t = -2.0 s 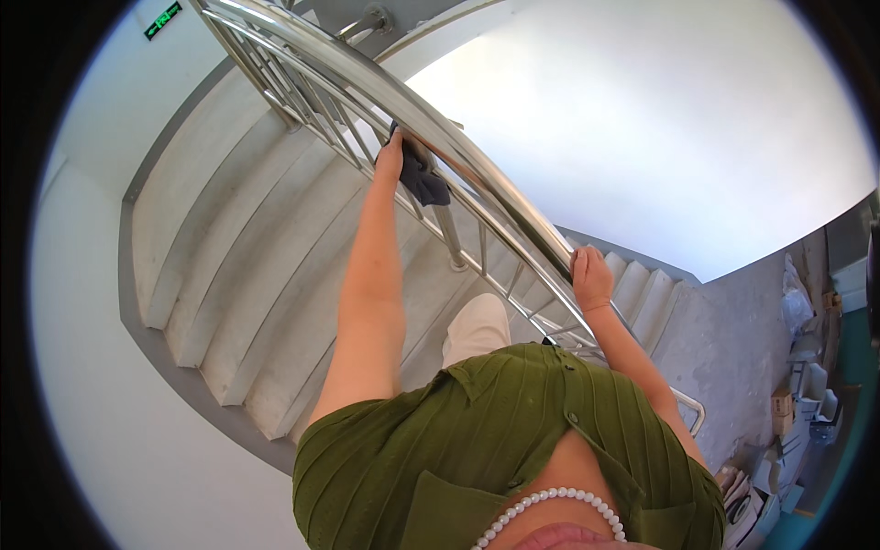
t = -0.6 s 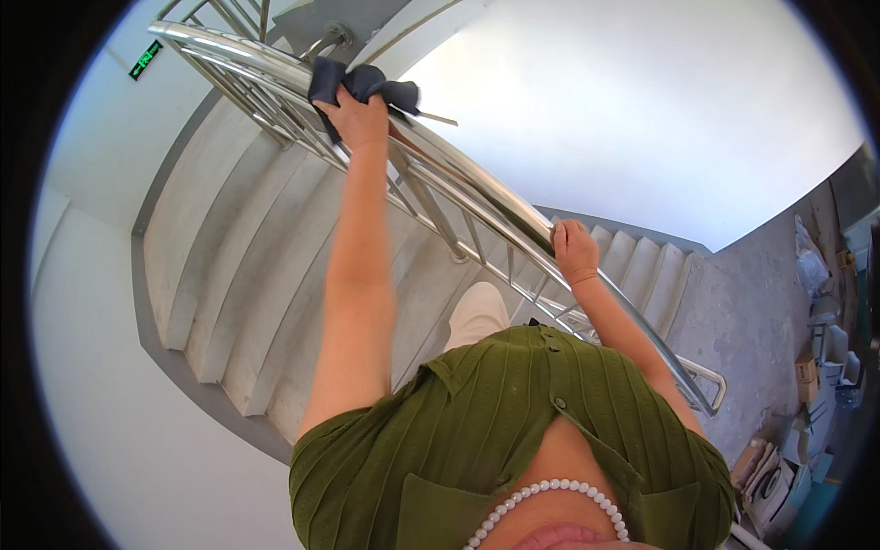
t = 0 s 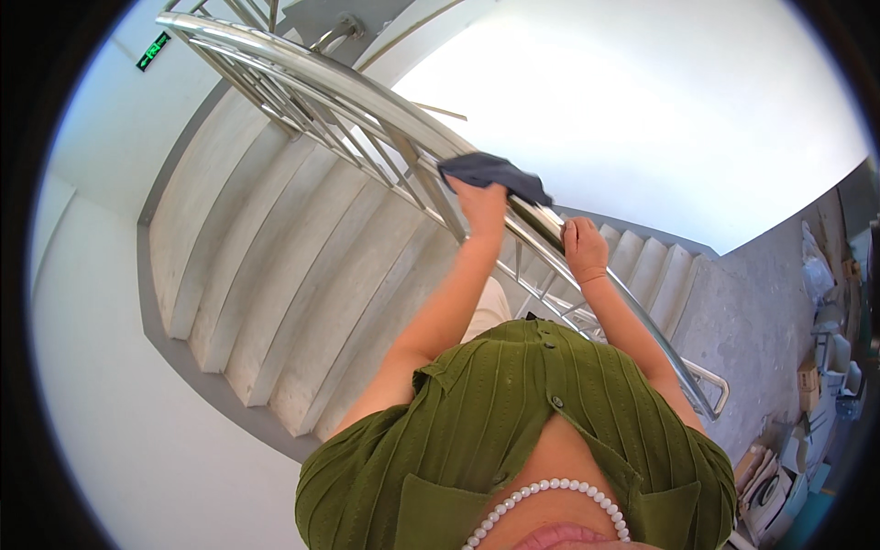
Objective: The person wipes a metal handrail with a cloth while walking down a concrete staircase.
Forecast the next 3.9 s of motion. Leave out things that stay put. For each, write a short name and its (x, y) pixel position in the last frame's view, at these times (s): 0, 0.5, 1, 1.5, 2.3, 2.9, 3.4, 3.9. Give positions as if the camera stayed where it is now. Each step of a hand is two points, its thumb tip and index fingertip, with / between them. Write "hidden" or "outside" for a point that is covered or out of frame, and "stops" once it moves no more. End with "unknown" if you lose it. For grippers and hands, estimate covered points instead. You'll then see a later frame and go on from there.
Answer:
dark gray cleaning cloth: (492, 173) (410, 108) (402, 100) (319, 59) (341, 69) (342, 73) (341, 70) (358, 81)
left hand: (500, 174)/(450, 166) (412, 103)/(421, 104) (422, 111)/(401, 93) (340, 61)/(328, 53) (377, 75)/(330, 60) (373, 77)/(330, 60) (376, 74)/(332, 65) (391, 86)/(340, 72)
right hand: (569, 223)/(569, 228) (569, 225)/(568, 229) (569, 225)/(568, 229) (571, 229)/(570, 234) (573, 224)/(569, 233) (558, 260)/(568, 232) (571, 272)/(591, 252) (574, 275)/(593, 258)

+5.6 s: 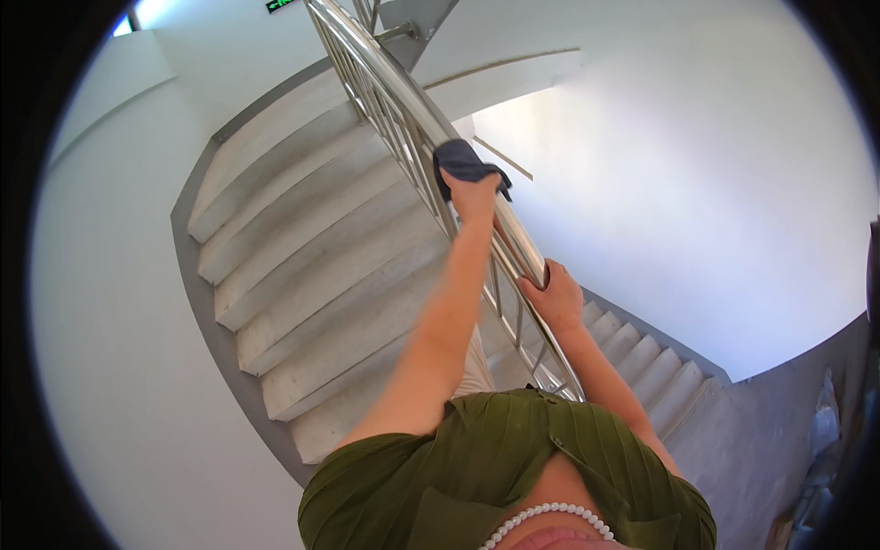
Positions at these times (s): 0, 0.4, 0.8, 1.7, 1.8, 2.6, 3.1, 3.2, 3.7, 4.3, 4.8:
dark gray cleaning cloth: (465, 162) (419, 106) (387, 72) (376, 49) (377, 51) (394, 73) (406, 89) (420, 97) (466, 165) (444, 136) (415, 95)
left hand: (496, 177)/(439, 167) (451, 119)/(392, 113) (419, 81)/(379, 65) (398, 59)/(383, 42) (402, 60)/(383, 43) (430, 86)/(386, 64) (443, 106)/(394, 81) (456, 116)/(406, 91) (502, 190)/(448, 157) (474, 155)/(418, 127) (441, 109)/(384, 91)

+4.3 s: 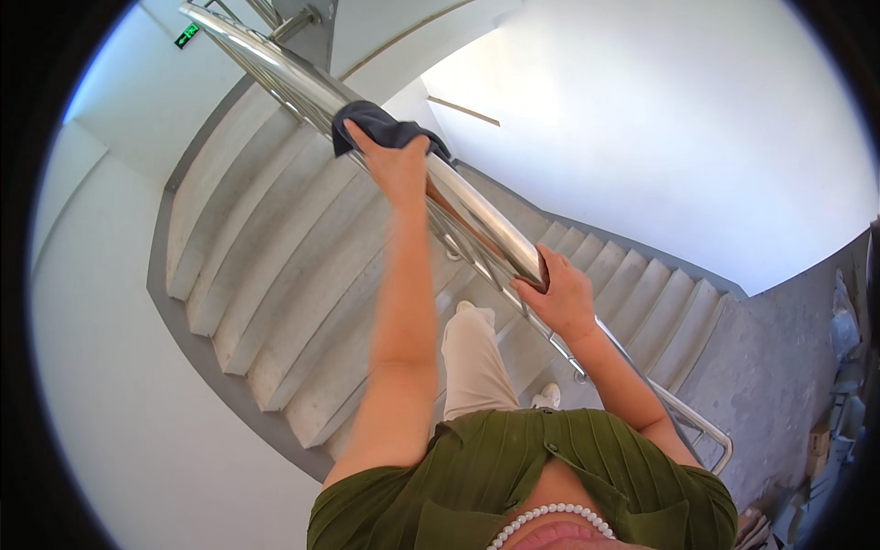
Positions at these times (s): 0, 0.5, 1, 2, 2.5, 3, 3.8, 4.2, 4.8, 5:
dark gray cleaning cloth: (380, 126) (334, 87) (402, 142) (433, 193) (482, 231) (568, 310) (516, 265) (487, 237) (571, 312) (592, 338)
left hand: (422, 138)/(346, 125) (369, 94)/(297, 96) (439, 153)/(361, 146) (373, 118)/(325, 106) (390, 105)/(327, 91) (393, 101)/(329, 90) (390, 101)/(328, 91) (393, 102)/(330, 91) (393, 100)/(328, 91) (387, 106)/(325, 93)
right hand: (518, 285)/(540, 251) (518, 283)/(540, 250) (517, 282)/(538, 252) (406, 188)/(430, 172) (475, 244)/(489, 206) (565, 328)/(582, 283) (509, 274)/(525, 224) (482, 196)/(466, 217) (572, 299)/(552, 301) (586, 354)/(591, 318)

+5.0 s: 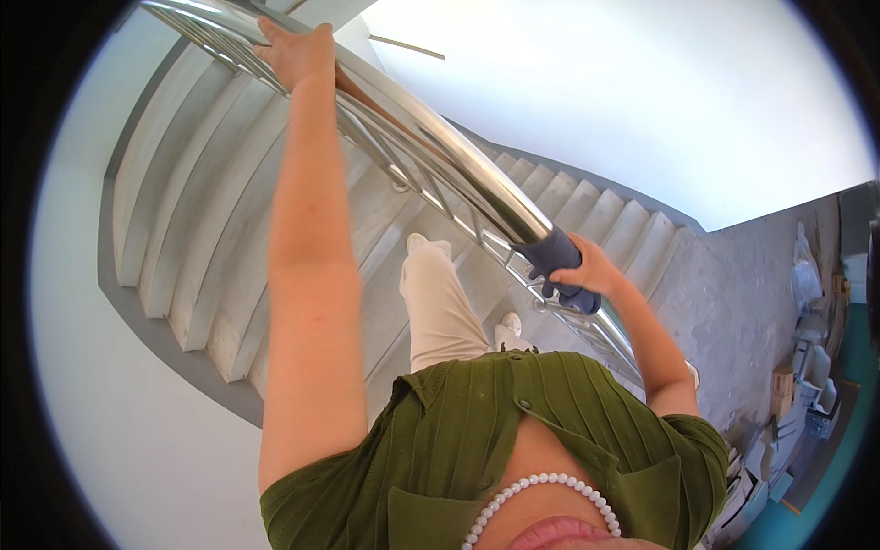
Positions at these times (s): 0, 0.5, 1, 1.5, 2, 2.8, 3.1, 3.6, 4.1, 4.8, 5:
dark gray cleaning cloth: (555, 261) (582, 289) (440, 158) (407, 132) (514, 219) (379, 106) (353, 91) (529, 236) (508, 214) (400, 126) (462, 175)
right hand: (551, 278)/(553, 241) (572, 301)/(595, 263) (435, 181)/(450, 114) (384, 119)/(388, 109) (509, 242)/(513, 194) (374, 126)/(388, 74) (359, 115)/(357, 59) (539, 269)/(527, 227) (508, 236)/(518, 177) (376, 84)/(376, 118) (446, 132)/(432, 160)

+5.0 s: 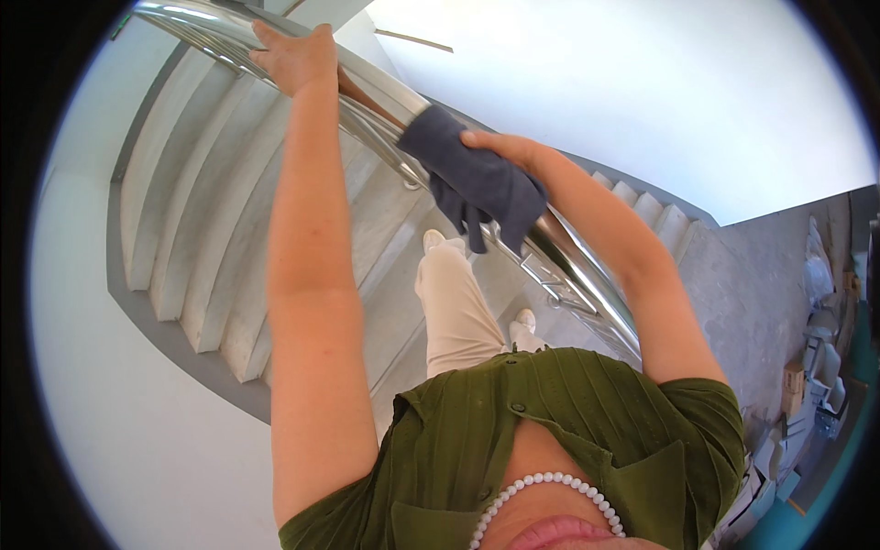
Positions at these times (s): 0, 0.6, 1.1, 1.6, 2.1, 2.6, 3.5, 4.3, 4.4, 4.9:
dark gray cleaning cloth: (474, 179) (558, 248) (528, 220) (395, 119) (455, 159) (579, 269) (430, 144) (565, 251) (583, 265) (569, 260)
right hand: (456, 135)/(442, 163) (550, 271)/(561, 228) (523, 241)/(546, 180) (358, 116)/(372, 80) (436, 169)/(441, 136) (573, 289)/(590, 243) (393, 126)/(398, 122) (557, 277)/(570, 230) (575, 295)/(594, 252) (565, 278)/(587, 231)

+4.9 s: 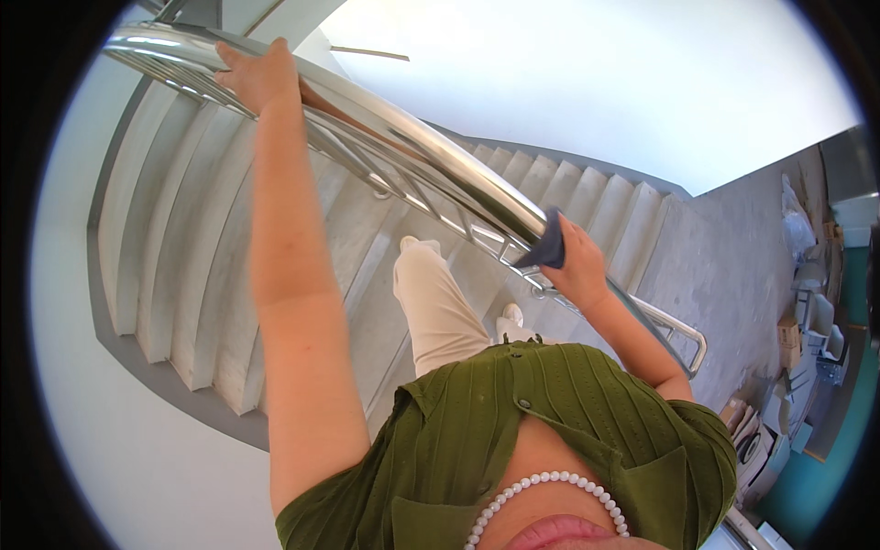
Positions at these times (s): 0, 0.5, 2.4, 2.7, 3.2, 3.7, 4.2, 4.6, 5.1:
dark gray cleaning cloth: (546, 243) (340, 112) (301, 111) (317, 132) (390, 166) (453, 215) (360, 153) (294, 128) (266, 121)
left hand: (280, 41)/(218, 50) (276, 107)/(244, 111) (294, 80)/(297, 75) (308, 100)/(310, 93) (369, 135)/(377, 127) (434, 177)/(436, 172) (357, 124)/(344, 119) (279, 96)/(273, 91) (287, 79)/(264, 85)
right hand: (545, 262)/(559, 212) (353, 134)/(352, 68) (505, 219)/(515, 185) (499, 220)/(508, 184) (498, 217)/(511, 185) (495, 218)/(506, 184) (499, 222)/(509, 186) (497, 224)/(505, 187) (500, 229)/(508, 182)

